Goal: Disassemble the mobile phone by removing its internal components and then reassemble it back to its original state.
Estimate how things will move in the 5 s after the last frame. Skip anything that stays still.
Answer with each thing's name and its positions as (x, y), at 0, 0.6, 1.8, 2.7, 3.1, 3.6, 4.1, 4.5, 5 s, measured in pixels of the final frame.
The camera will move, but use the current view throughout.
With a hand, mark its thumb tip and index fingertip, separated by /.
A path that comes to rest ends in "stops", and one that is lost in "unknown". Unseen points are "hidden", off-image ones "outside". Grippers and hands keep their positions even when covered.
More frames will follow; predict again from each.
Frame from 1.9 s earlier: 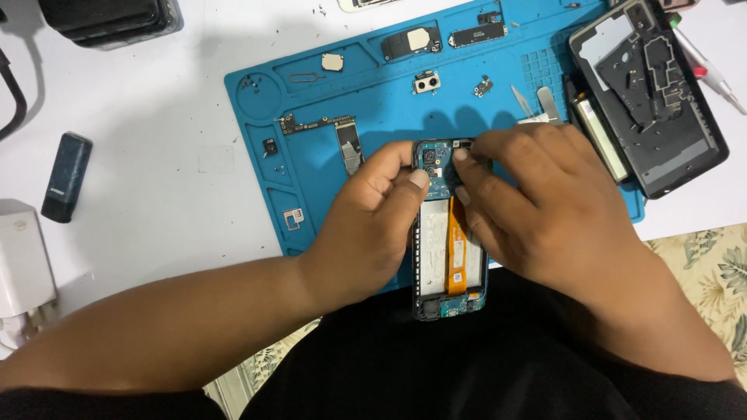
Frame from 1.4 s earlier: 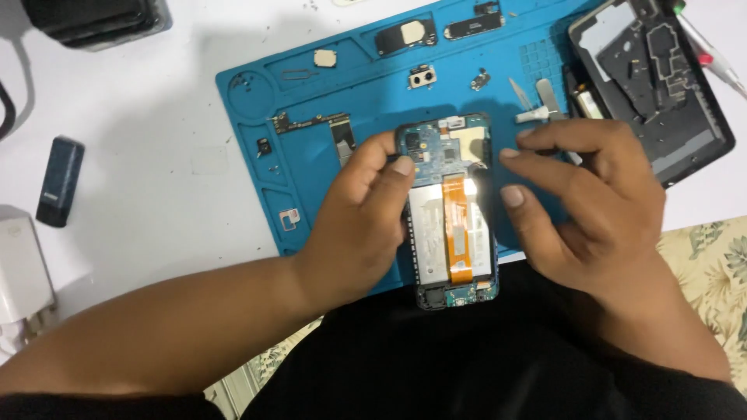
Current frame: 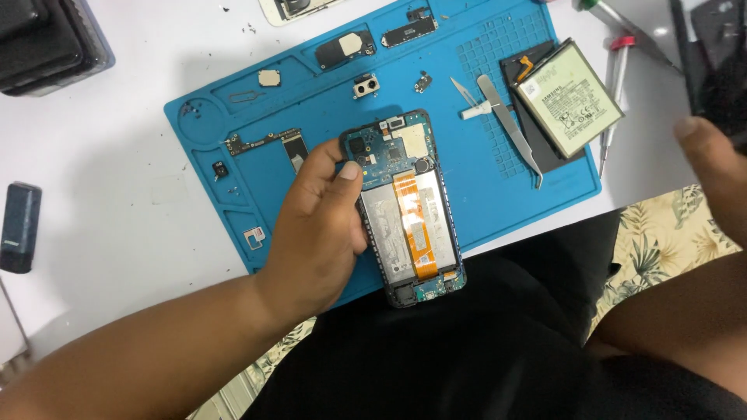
opened smartphone with exposed circuit board: (404, 210) (405, 210) (401, 199) (394, 191) (390, 186) (394, 187) (391, 177) (395, 184) (395, 188)
pale green Samsung battery: (568, 99) (568, 99) (616, 84) (492, 160) (460, 177) (466, 180) (422, 203) (412, 212) (405, 214)
left hand: (352, 167)/(377, 148) (355, 167)/(378, 145) (341, 159)/(365, 133) (345, 162)/(354, 129) (340, 163)/(351, 121) (394, 201)/(349, 121) (358, 178)/(362, 115) (351, 174)/(365, 115) (341, 171)/(364, 115)
right hand: (682, 121)/(677, 112) (693, 110)/(679, 120) (629, 82)/(618, 42) (503, 152)/(541, 121) (479, 156)/(488, 134) (489, 159)/(489, 127) (447, 181)/(437, 141) (431, 197)/(422, 139) (444, 209)/(442, 150)

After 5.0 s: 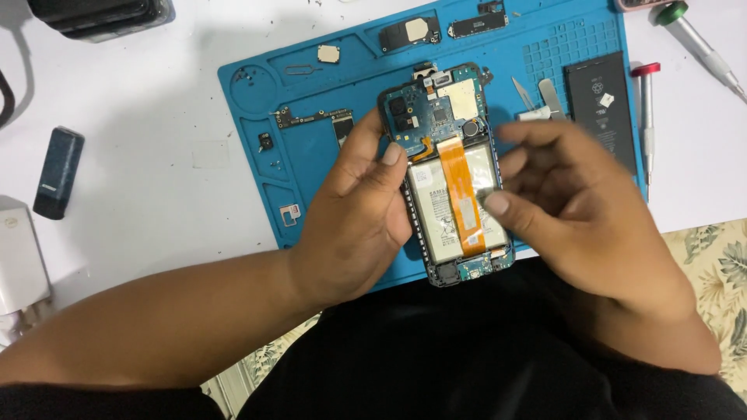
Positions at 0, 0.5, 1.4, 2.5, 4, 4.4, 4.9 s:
opened smartphone with exposed circuit board: (448, 175) (457, 146) (463, 153) (429, 128) (457, 162) (452, 165) (450, 169)
pale green Samsung battery: (458, 203) (462, 175) (468, 189) (440, 152) (449, 198) (444, 198) (442, 195)
left hand: (399, 149)/(424, 96) (449, 195)/(428, 109) (454, 199)/(445, 140) (424, 173)/(417, 84) (454, 224)/(447, 114) (459, 226)/(446, 119) (453, 223)/(444, 134)
right hand: (490, 205)/(496, 143) (481, 194)/(478, 171) (493, 183)/(492, 175) (485, 212)/(490, 215) (482, 165)/(481, 134) (475, 169)/(480, 138) (470, 169)/(467, 127)

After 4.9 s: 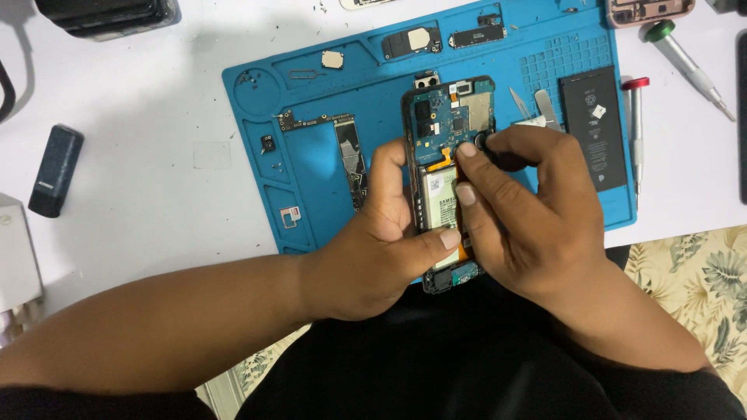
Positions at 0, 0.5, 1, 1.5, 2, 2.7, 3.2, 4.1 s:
opened smartphone with exposed circuit board: (452, 183) (458, 183) (449, 185) (474, 205) stops
pale green Samsung battery: (444, 208) (448, 218) (439, 215) (447, 236) stops
left hand: (454, 235)/(446, 149) (459, 246)/(453, 141) (461, 233)/(457, 144) (467, 242)/(475, 176) (467, 246)/(471, 179) stops
right hand: (472, 183)/(469, 143) (479, 203)/(485, 162) (470, 198)/(489, 164) (470, 216)/(487, 173) (477, 205)/(492, 174) (481, 203)/(496, 169) (474, 205)/(486, 163) (469, 212)/(485, 166)

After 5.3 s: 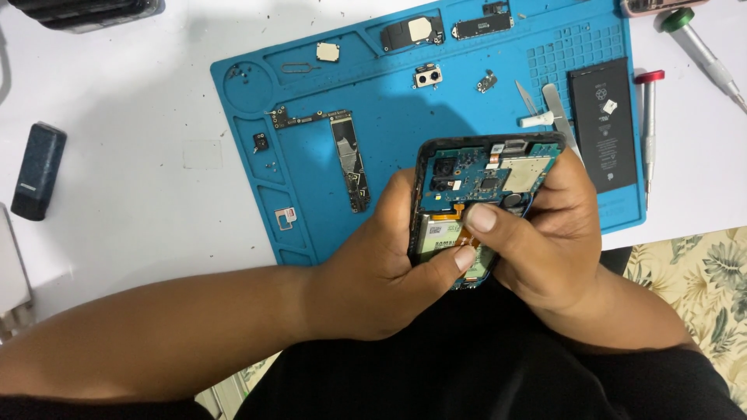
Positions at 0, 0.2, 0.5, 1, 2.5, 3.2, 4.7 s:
opened smartphone with exposed circuit board: (479, 210) (476, 208) (474, 204) (439, 172) (495, 240) (482, 251) (477, 260)
pale green Samsung battery: (445, 239) (443, 238) (445, 237) (449, 207) (519, 251) (502, 266) (483, 272)
left hand: (467, 250)/(465, 175) (466, 249)/(465, 173) (468, 244)/(466, 168) (445, 210)/(441, 130) (438, 203)/(462, 182) (448, 214)/(460, 201) (438, 232)/(454, 219)
right hand: (475, 209)/(495, 165) (475, 208)/(494, 162) (474, 201)/(491, 164) (570, 154)/(513, 87) (521, 224)/(485, 181) (515, 236)/(469, 219) (501, 248)/(457, 233)

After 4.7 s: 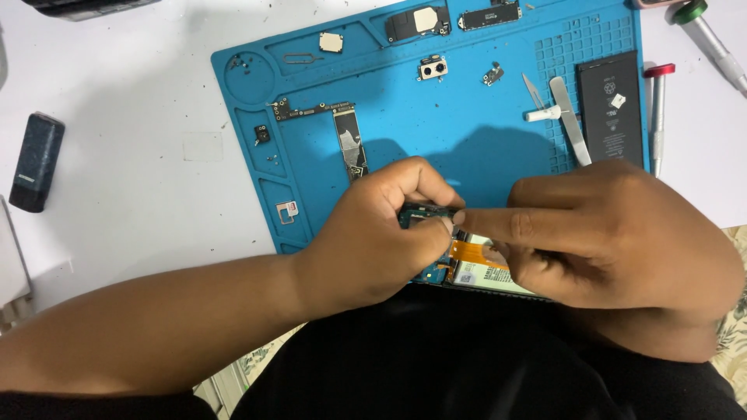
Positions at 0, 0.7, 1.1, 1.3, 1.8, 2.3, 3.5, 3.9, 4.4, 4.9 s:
opened smartphone with exposed circuit board: (481, 253) (499, 241) (501, 237) (495, 233) (494, 229) (490, 248) (443, 208) (443, 201) (477, 214) (477, 214)
pale green Samsung battery: (488, 266) (517, 249) (519, 245) (518, 241) (512, 241) (503, 261) (453, 229) (451, 222) (486, 235) (486, 235)
curved metal tweezers: (571, 124) (571, 124) (571, 124) (575, 111) (567, 105) (549, 113) (545, 43) (612, 72) (619, 155) (584, 155)
left hand: (442, 225)/(458, 212) (456, 203)/(461, 195) (457, 197)/(462, 191) (452, 196)/(458, 180) (454, 188)/(463, 179) (455, 191)/(450, 188) (455, 132)/(432, 145) (442, 144)/(429, 88) (460, 168)/(451, 118) (469, 184)/(462, 171)
right hand: (506, 242)/(462, 226) (589, 159)/(572, 118) (578, 140)/(598, 126) (581, 143)/(592, 131) (586, 127)/(602, 132) (562, 144)/(581, 143) (519, 74)/(543, 67) (552, 68)/(554, 67) (545, 156)/(540, 135) (537, 184)/(581, 162)

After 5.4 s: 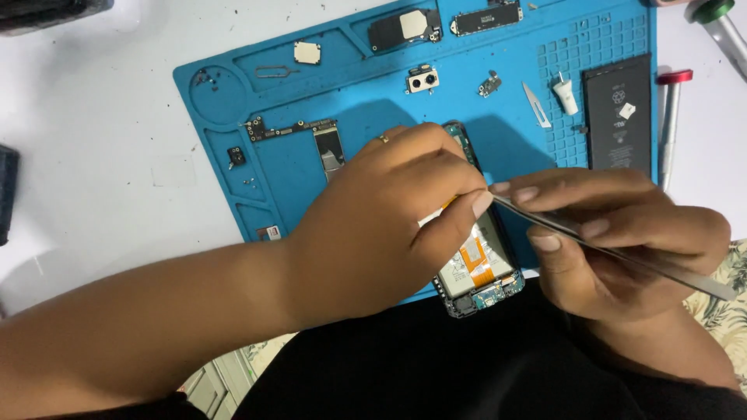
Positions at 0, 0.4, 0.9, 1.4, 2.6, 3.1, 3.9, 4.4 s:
curved metal tweezers: (609, 247) (605, 177) (599, 166) (598, 173) (592, 175) (590, 173) stops
left hand: (477, 199)/(481, 205) (447, 114)/(430, 121) (406, 113)/(409, 115) (430, 121)/(421, 130) (443, 161)/(458, 165) (447, 166)/(463, 162) (448, 162)/(455, 165) (465, 177)/(444, 173)
right hand: (543, 232)/(602, 231) (566, 178)/(636, 169) (544, 171)/(607, 153) (541, 176)/(603, 160) (536, 178)/(595, 163) (535, 178)/(593, 165) stops

